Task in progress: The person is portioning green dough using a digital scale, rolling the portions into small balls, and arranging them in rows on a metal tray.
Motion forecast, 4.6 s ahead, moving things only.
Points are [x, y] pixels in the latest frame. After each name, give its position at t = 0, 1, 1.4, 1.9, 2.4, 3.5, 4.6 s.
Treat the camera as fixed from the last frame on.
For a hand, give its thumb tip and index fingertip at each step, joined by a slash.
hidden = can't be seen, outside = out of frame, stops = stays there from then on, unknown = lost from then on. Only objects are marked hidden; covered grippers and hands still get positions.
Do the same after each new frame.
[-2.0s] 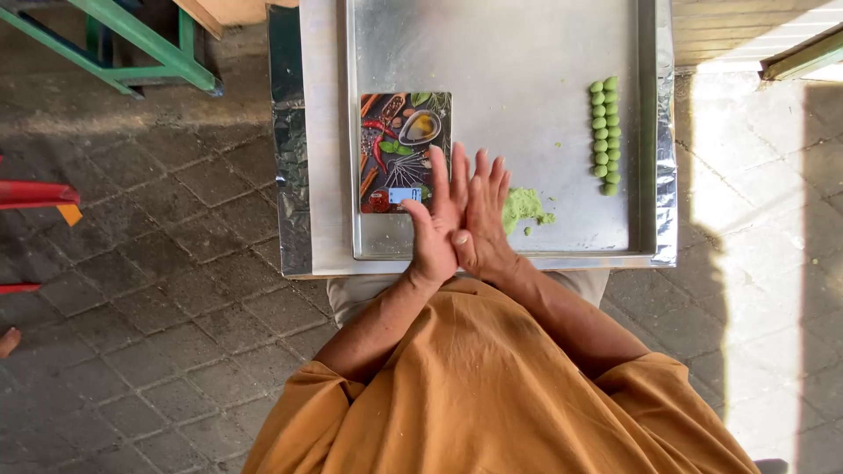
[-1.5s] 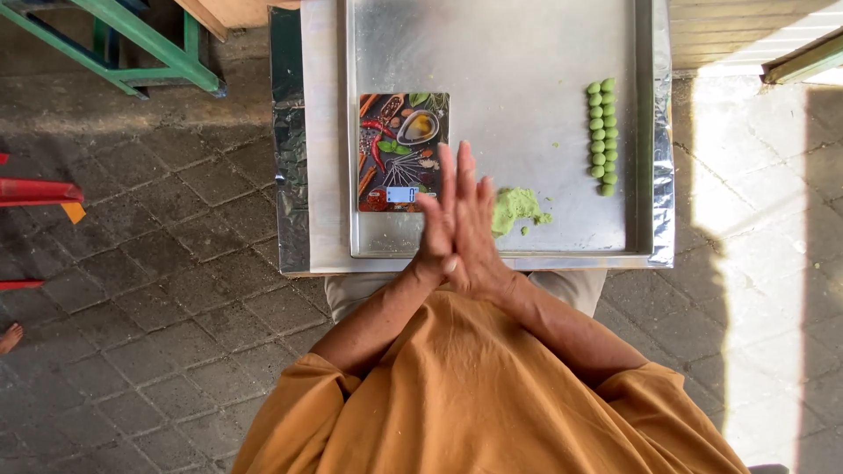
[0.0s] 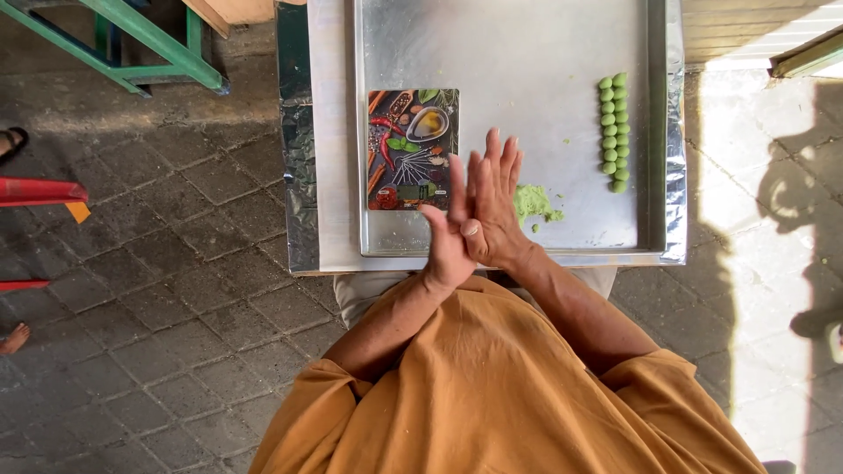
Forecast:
small green dough ball: hidden hidden hidden hidden hidden [480, 213] [605, 205]
left hand: [420, 209]/[456, 154] [451, 257]/[461, 152] [448, 257]/[455, 164] [434, 274]/[447, 204] [448, 193]/[496, 158] [440, 173]/[491, 157] [473, 217]/[505, 197]
right hand: [472, 229]/[492, 144] [484, 232]/[502, 159] [486, 232]/[503, 152] [472, 247]/[474, 156] [458, 214]/[503, 151] [483, 227]/[485, 206] [603, 211]/[608, 201]

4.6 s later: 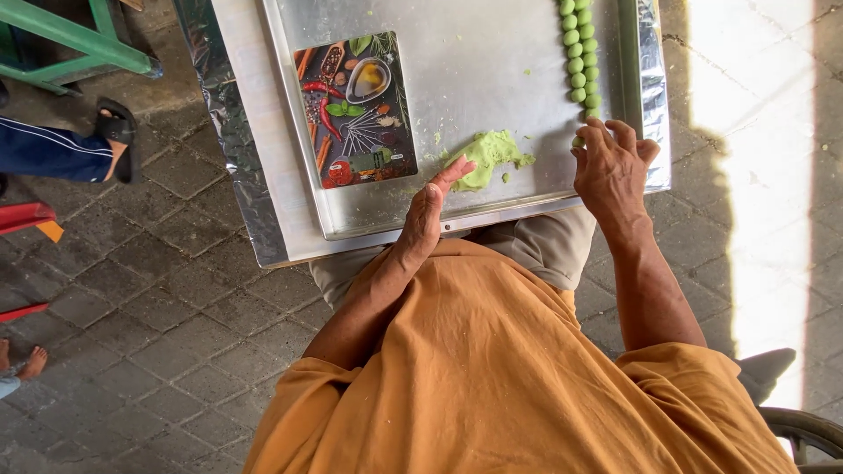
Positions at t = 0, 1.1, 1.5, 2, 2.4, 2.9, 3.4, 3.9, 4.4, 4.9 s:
small green dough ball: [578, 142] [579, 108] stops
small piece of green dough: hidden hidden hidden hidden hidden hidden hidden hidden [483, 179] [403, 144]
left hand: [428, 188]/[463, 156] [441, 190]/[454, 156] [481, 194]/[484, 165] [482, 196]/[485, 168] [481, 195]/[483, 169] [489, 195]/[488, 168] [471, 185]/[478, 171] [470, 186]/[475, 172] [487, 194]/[486, 164] [404, 148]/[402, 141]
right hand: [577, 148]/[581, 136] [586, 109]/[582, 111] [585, 121]/[580, 116] [594, 119]/[599, 109] [584, 109]/[585, 107] [605, 122]/[602, 113] [500, 160]/[494, 152] [504, 150]/[502, 142] [486, 179]/[486, 171] [502, 157]/[503, 140]

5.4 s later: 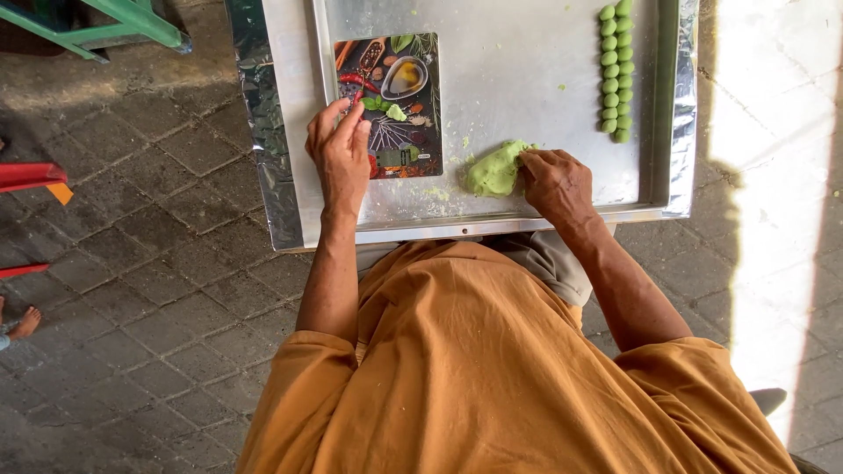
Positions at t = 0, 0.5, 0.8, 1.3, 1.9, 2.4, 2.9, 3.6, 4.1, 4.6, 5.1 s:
left hand: [362, 121]/[363, 106] [330, 149]/[330, 133] [333, 152]/[334, 136] [486, 198]/[489, 179] [398, 122]/[394, 123] [388, 111]/[386, 95] [321, 123]/[307, 97] [333, 123]/[327, 98] [336, 122]/[330, 98] [348, 125]/[340, 101] [473, 187]/[480, 180]
right hand: [523, 165]/[520, 157] [538, 157]/[531, 151] [548, 155]/[544, 147] [494, 181]/[490, 178] [503, 177]/[500, 174] [550, 165]/[544, 160] [546, 170]/[543, 165] [543, 167]/[544, 160] [535, 171]/[527, 164] [557, 162]/[558, 143] [504, 179]/[498, 189]

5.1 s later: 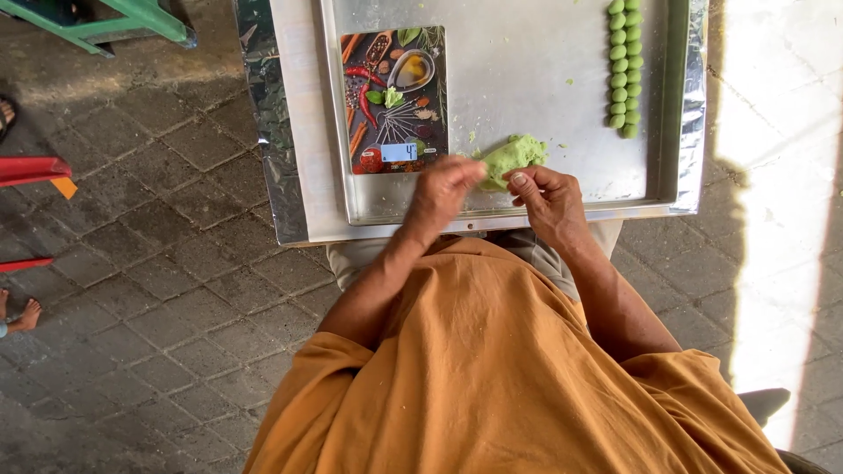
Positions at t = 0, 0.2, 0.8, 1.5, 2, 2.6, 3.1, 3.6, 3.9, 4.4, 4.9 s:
small piece of green dough: [393, 97] [393, 97] [398, 104] [383, 103] [389, 111] [389, 111] [389, 109] [450, 169] [495, 215] [503, 176] [503, 186]
left hand: [480, 179]/[488, 172] [412, 127]/[414, 121] [395, 107]/[395, 96] [379, 108]/[372, 93] [313, 107]/[313, 80] [326, 109]/[331, 84] [398, 116]/[382, 99] [485, 191]/[484, 206] [488, 213]/[489, 218] [505, 179]/[504, 159] [502, 195]/[499, 158]
right hand: [512, 171]/[506, 181] [528, 167]/[520, 173] [552, 161]/[547, 164] [540, 167]/[540, 165] [546, 163]/[546, 165] [545, 162]/[545, 179] [548, 158]/[544, 177] [486, 199]/[480, 188] [495, 213]/[493, 208] [509, 176]/[496, 167] [513, 174]/[502, 183]

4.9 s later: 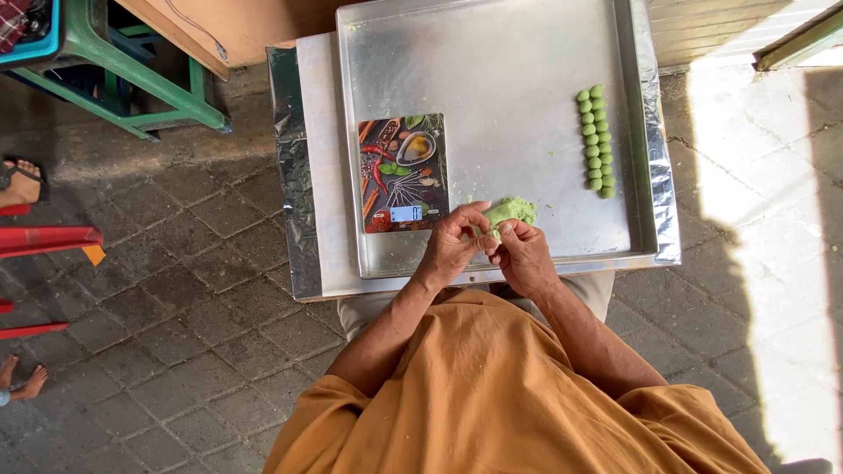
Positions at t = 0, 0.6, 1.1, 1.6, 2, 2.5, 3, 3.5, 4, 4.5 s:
left hand: [494, 242]/[490, 210] [491, 230]/[493, 226] [496, 230]/[496, 224] [494, 235]/[494, 222] [491, 241]/[495, 237] [490, 243]/[494, 237] [493, 241]/[496, 244] [502, 240]/[492, 235] [497, 245]/[496, 238] [492, 246]/[495, 230]
right hand: [505, 225]/[496, 234] [492, 242]/[511, 204] [502, 223]/[502, 208] [494, 235]/[490, 231] [503, 241]/[506, 220] [495, 243]/[494, 243] [495, 251]/[499, 238] [511, 238]/[504, 219] [504, 236]/[505, 225] [496, 239]/[495, 233]

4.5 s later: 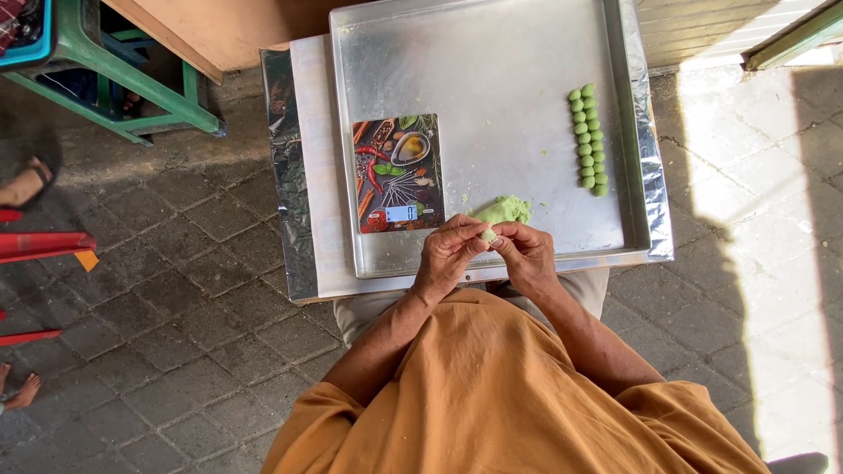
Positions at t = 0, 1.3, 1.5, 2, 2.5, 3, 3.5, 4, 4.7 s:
left hand: [487, 242]/[489, 226] [485, 236]/[481, 212] [485, 240]/[485, 231] [475, 220]/[476, 214] [487, 237]/[499, 238] [486, 228]/[489, 237] [485, 220]/[490, 232] [488, 219]/[496, 216] [484, 224]/[490, 224]
right hand: [491, 236]/[490, 230] [484, 228]/[482, 221] [490, 227]/[499, 218] [482, 227]/[479, 223] [494, 232]/[507, 214] [488, 239]/[495, 230] [502, 224]/[499, 217] stops

